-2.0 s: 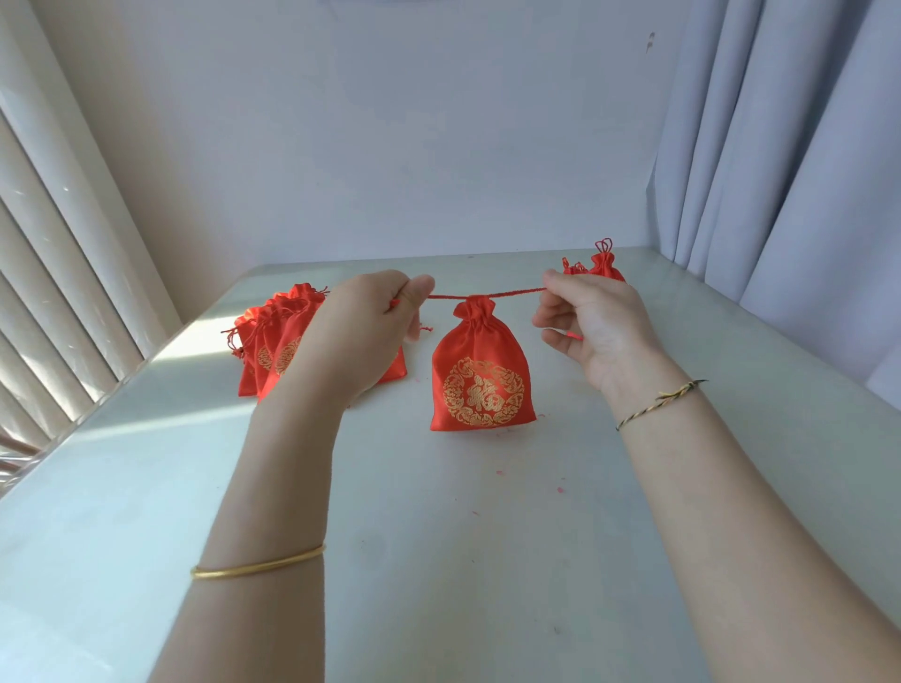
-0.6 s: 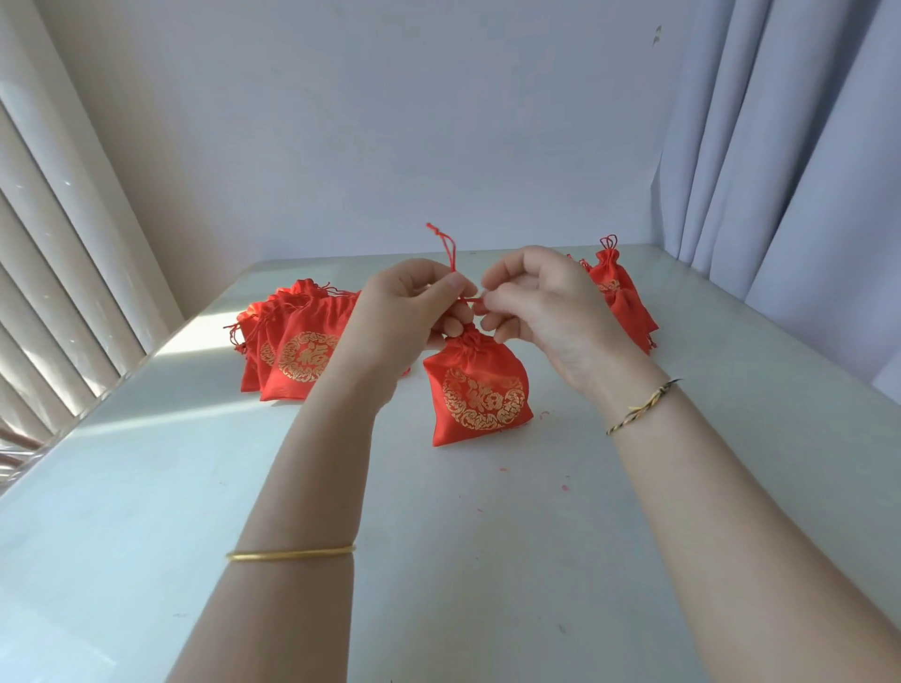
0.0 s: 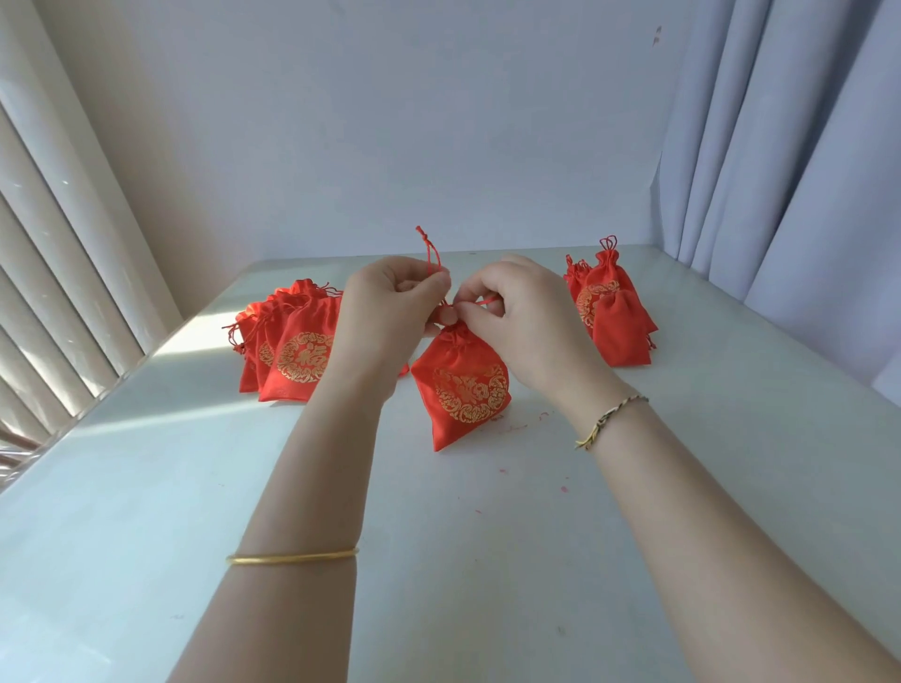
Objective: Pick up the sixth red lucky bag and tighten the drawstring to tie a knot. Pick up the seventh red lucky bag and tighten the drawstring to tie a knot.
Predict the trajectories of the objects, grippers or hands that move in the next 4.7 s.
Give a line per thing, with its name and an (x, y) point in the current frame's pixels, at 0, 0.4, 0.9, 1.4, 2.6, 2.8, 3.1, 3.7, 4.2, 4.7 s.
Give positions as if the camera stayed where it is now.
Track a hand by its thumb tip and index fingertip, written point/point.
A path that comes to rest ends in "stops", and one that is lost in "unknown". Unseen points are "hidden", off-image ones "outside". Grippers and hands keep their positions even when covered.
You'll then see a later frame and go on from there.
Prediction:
red lucky bag with gold emblem: (462, 383) (468, 381) (471, 367) (479, 373) (630, 331) (634, 324) stops
red lucky bag with gold emblem: (303, 352) (303, 352) (303, 352) (303, 352) (303, 352) (303, 352) (303, 352) (308, 342) (371, 333) (482, 369)
left hand: (441, 279)/(450, 273) (437, 286)/(453, 255) (475, 299)/(477, 289) (444, 298)/(448, 312) (603, 353)/(575, 339) (605, 341)/(585, 322) (572, 340)/(553, 327) (355, 367)/(329, 349) (374, 348)/(379, 348) (424, 295)/(455, 339)
right hand: (459, 303)/(454, 307) (469, 302)/(473, 310) (472, 301)/(477, 305) (500, 301)/(505, 302) (634, 333)/(665, 315) (641, 328)/(671, 315) (649, 326)/(679, 314) (414, 349)/(415, 340) (399, 308)/(385, 333) (476, 346)/(462, 342)

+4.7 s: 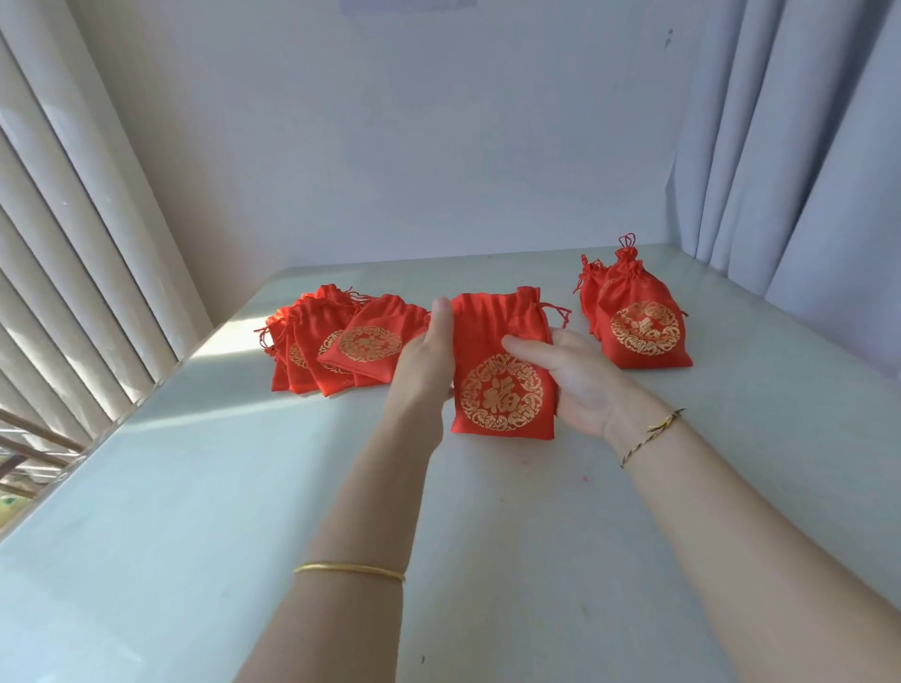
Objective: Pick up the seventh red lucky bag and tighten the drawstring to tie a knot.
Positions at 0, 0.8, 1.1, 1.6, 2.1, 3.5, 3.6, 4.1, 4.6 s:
red lucky bag with gold emblem: (503, 366) (499, 363) (492, 369) (483, 388) (485, 386) (495, 401) (484, 398) (479, 393) (453, 370)
left hand: (446, 295)/(476, 337) (391, 284)/(427, 296) (345, 309)/(365, 326) (479, 284)/(492, 271) (497, 272)/(511, 277) (468, 294)/(510, 220) (469, 292)/(505, 221) (464, 285)/(479, 261) (383, 261)/(408, 297)
right hand: (496, 343)/(483, 340) (577, 282)/(553, 289) (604, 290)/(587, 293) (522, 214)/(499, 242) (526, 210)/(493, 217) (499, 293)/(479, 302) (488, 299)/(475, 307) (515, 261)/(530, 289) (534, 328)/(544, 339)

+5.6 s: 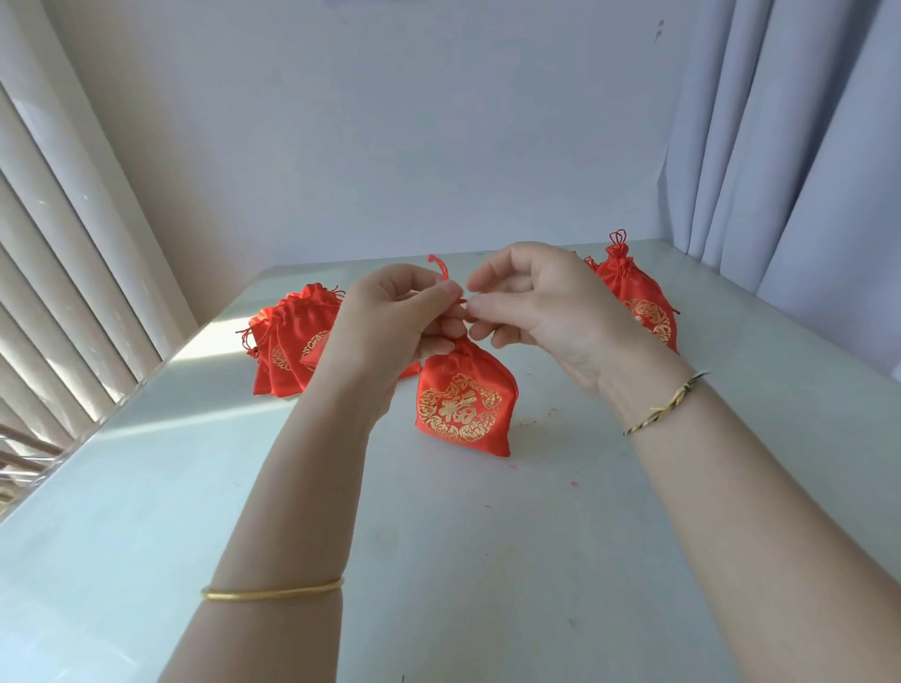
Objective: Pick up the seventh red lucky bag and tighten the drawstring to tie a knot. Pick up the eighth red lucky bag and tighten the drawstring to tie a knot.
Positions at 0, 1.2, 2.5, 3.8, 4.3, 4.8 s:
red lucky bag with gold emblem: (466, 399) (454, 399) (471, 383) (676, 377) (674, 315) (647, 323)
red lucky bag with gold emblem: (317, 349) (317, 349) (317, 349) (317, 349) (317, 349) (357, 331)
left hand: (457, 285)/(462, 296) (436, 274)/(444, 286) (469, 291)/(474, 275) (606, 309)/(595, 309) (611, 371)/(619, 346) (387, 380)/(387, 360)
right hand: (468, 304)/(470, 289) (448, 302)/(441, 297) (474, 292)/(498, 297) (644, 370)/(653, 383) (669, 320)/(689, 308) (541, 334)/(545, 316)

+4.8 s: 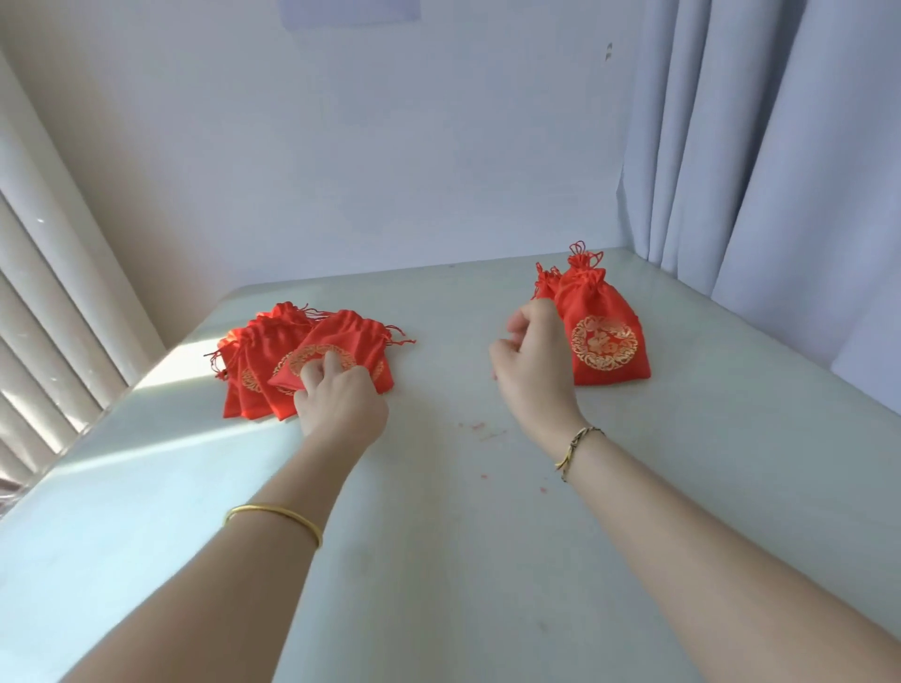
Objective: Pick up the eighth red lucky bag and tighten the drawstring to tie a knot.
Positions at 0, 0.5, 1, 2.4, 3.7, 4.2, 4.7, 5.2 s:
red lucky bag with gold emblem: (324, 352) (333, 352) (417, 393) (395, 383) (397, 416) (407, 410) (443, 430) (451, 408)
left hand: (360, 397)/(361, 377) (354, 371)/(366, 360) (395, 311)/(412, 353) (286, 313)/(297, 316) (422, 284)/(448, 318) (439, 317)/(458, 299) (425, 300)/(453, 273) (406, 298)/(395, 348)
right hand: (508, 346)/(511, 328) (412, 359)/(412, 383) (436, 365)/(425, 358) (535, 288)/(528, 302) (436, 290)/(433, 289) (465, 279)/(453, 300) (442, 314)/(432, 329) (504, 269)/(502, 303)

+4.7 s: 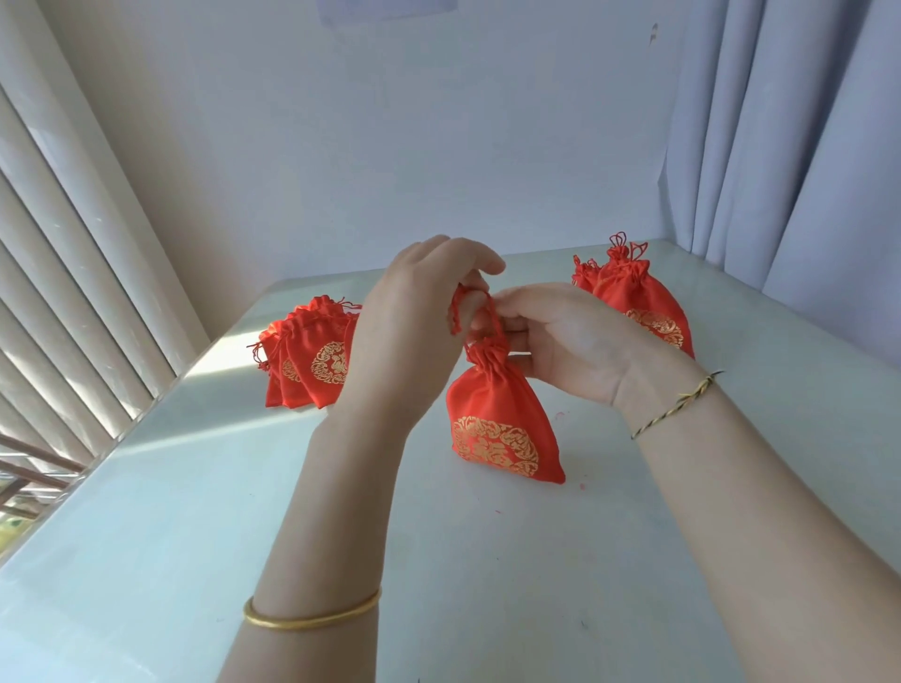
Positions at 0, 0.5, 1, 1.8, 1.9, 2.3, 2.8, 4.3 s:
red lucky bag with gold emblem: (501, 420) (504, 398) (492, 393) (483, 413) (482, 411) (478, 412) (470, 403) (513, 411)
left hand: (464, 291)/(493, 264) (444, 290)/(433, 340) (428, 248)/(444, 309) (470, 303)/(485, 318) (462, 299)/(475, 310) (450, 297)/(462, 316) (430, 297)/(428, 268) (440, 298)/(437, 279)
right hand: (480, 306)/(472, 321) (544, 261)/(541, 295) (544, 312)/(543, 339) (495, 315)/(474, 302) (485, 321)/(480, 302) (457, 333)/(460, 320) (468, 320)/(461, 320) (499, 307)/(494, 309)

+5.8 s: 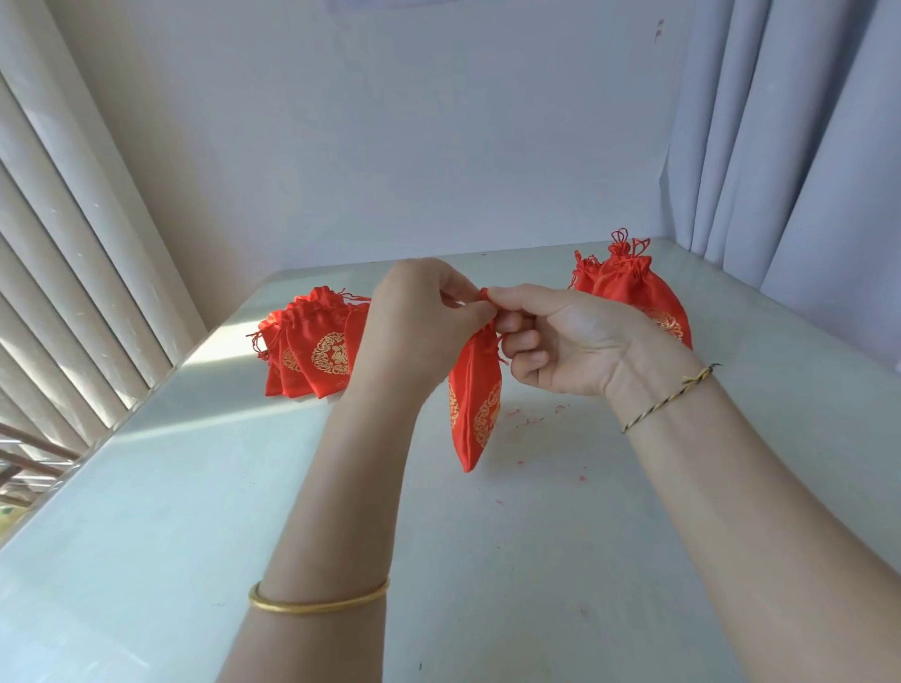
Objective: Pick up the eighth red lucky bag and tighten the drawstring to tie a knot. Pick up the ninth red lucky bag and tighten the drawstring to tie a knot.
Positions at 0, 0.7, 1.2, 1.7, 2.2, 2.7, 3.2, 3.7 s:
red lucky bag with gold emblem: (474, 391) (494, 384) (570, 379) (654, 334) (642, 315) stops
red lucky bag with gold emblem: (358, 334) (358, 334) (358, 334) (358, 334) (358, 334) (407, 346) (390, 341) (493, 369)
left hand: (493, 297)/(487, 301) (471, 315)/(467, 319) (550, 293)/(555, 306) (634, 375)/(598, 338) (620, 349)/(605, 332) (372, 355)/(343, 341) (377, 343)/(368, 348) (464, 394)/(474, 381)
right hand: (482, 297)/(503, 303) (507, 309)/(515, 310) (564, 389)/(599, 402) (675, 348)/(718, 326) (646, 342)/(678, 321) (498, 351)/(513, 330) (474, 357)/(480, 351) (501, 312)/(496, 317)

